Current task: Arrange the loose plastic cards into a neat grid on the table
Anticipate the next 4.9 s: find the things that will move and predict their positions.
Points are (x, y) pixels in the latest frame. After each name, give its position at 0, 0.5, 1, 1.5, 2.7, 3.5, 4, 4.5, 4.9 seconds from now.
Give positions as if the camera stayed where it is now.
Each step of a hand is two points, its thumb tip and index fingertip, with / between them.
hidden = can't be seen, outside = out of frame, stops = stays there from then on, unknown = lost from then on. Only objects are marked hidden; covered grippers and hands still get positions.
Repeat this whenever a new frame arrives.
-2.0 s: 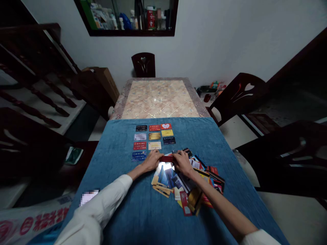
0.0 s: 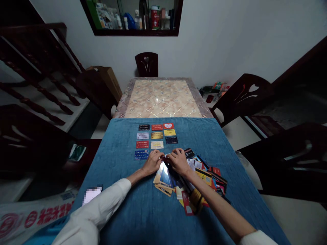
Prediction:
red plastic card: (166, 158) (165, 161) (163, 161) (163, 159) (162, 152) (159, 135) (157, 128) stops
left hand: (161, 158)/(165, 158) (159, 160)/(161, 161) (157, 158)/(161, 158) (158, 157)/(163, 155) (158, 156)/(161, 147) (154, 139)/(157, 132) (153, 132)/(155, 127) stops
right hand: (169, 159)/(166, 158) (173, 163)/(168, 159) (171, 162)/(166, 157) (171, 161)/(167, 154) (167, 156)/(166, 147) (164, 139)/(163, 132) (162, 131)/(161, 126) (162, 130)/(160, 126) (161, 129)/(161, 126)

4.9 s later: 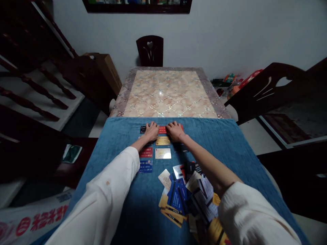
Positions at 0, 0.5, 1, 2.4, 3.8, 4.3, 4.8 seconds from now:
gold plastic card: (222, 199) (222, 199) (222, 199) (219, 197) (214, 201) (214, 202) (212, 207)
left hand: (157, 135)/(159, 130) (156, 135)/(161, 129) (161, 143)/(169, 135) (215, 213)/(222, 199) (204, 200)/(209, 202) (204, 198)/(208, 199) (206, 199)/(213, 200)
right hand: (167, 132)/(167, 129) (168, 132)/(167, 129) (178, 139)/(173, 133) (225, 210)/(224, 198) (233, 215)/(224, 205) (232, 215)/(223, 205) (233, 216)/(225, 202)

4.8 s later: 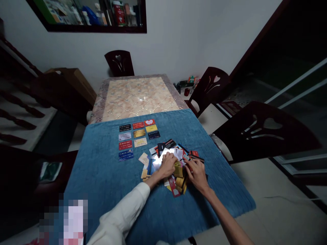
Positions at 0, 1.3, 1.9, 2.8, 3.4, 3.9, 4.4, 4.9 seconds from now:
gold plastic card: (178, 169) (182, 167) (178, 169) (158, 159) (127, 146) (115, 138) (111, 133) (111, 132)
left hand: (173, 163)/(177, 163) (178, 175)/(177, 164) (175, 174)/(178, 164) (154, 165)/(157, 154) (122, 152)/(126, 142) (111, 143)/(114, 136) (108, 138)/(110, 132) (107, 136)/(110, 132)
right hand: (186, 166)/(183, 160) (187, 167)/(186, 160) (185, 173)/(180, 163) (164, 163)/(161, 154) (133, 149)/(131, 141) (121, 140)/(119, 134) (116, 134)/(115, 131) (117, 134)/(117, 131)

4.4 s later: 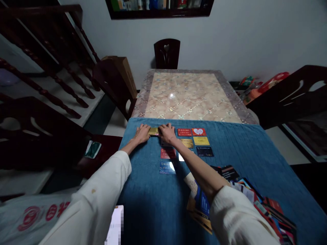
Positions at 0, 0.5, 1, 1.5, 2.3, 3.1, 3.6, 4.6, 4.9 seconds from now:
left hand: (150, 135)/(152, 129) (149, 133)/(151, 129) (149, 133)/(150, 129) (167, 133)/(170, 128) (223, 185)/(231, 183) (251, 239)/(251, 218) (245, 236)/(249, 220) (235, 211)/(246, 205) (236, 214)/(246, 211)
right hand: (160, 134)/(158, 129) (159, 133)/(159, 130) (160, 133)/(159, 128) (177, 139)/(175, 135) (242, 200)/(235, 195) (265, 230)/(247, 205) (262, 230)/(248, 211) (263, 219)/(256, 204) (262, 224)/(258, 208)

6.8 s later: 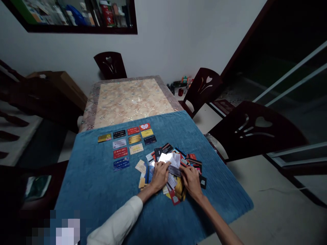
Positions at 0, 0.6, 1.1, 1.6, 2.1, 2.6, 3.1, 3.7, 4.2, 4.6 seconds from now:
silver plastic card: (175, 171) (175, 169) (172, 166) (159, 162) (140, 155) (125, 149) (118, 144) stops
left hand: (167, 171)/(172, 163) (168, 170)/(174, 164) (166, 169)/(170, 159) (154, 165)/(157, 155) (136, 160)/(139, 150) (121, 154)/(124, 146) (115, 150)/(117, 142) stops
right hand: (183, 172)/(178, 168) (181, 173)/(179, 165) (178, 170)/(176, 161) (166, 165)/(162, 156) (148, 158)/(145, 149) (134, 151)/(130, 144) (125, 145)/(124, 142) (125, 146)/(125, 143) (125, 145)/(125, 143) (132, 145)/(130, 140)

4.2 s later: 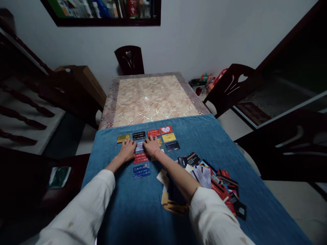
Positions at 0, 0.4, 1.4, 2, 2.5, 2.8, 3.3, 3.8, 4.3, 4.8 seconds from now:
silver plastic card: (200, 203) (200, 203) (200, 203) (200, 203) (198, 207) (201, 210) (202, 201) stops
left hand: (134, 151)/(136, 146) (135, 151)/(137, 146) (182, 189)/(190, 181) (189, 206)/(199, 193) (191, 207)/(198, 199) (193, 211)/(195, 203) (194, 196)/(196, 196) (190, 197)/(199, 188) (188, 199)/(198, 191) (191, 203)/(198, 190)
right hand: (146, 148)/(145, 145) (154, 150)/(151, 143) (205, 187)/(201, 185) (198, 215)/(199, 199) (199, 217)/(197, 203) (201, 219)/(199, 207) (210, 206)/(202, 196) (209, 205)/(205, 194) (206, 208)/(203, 194) (207, 208)/(204, 194)

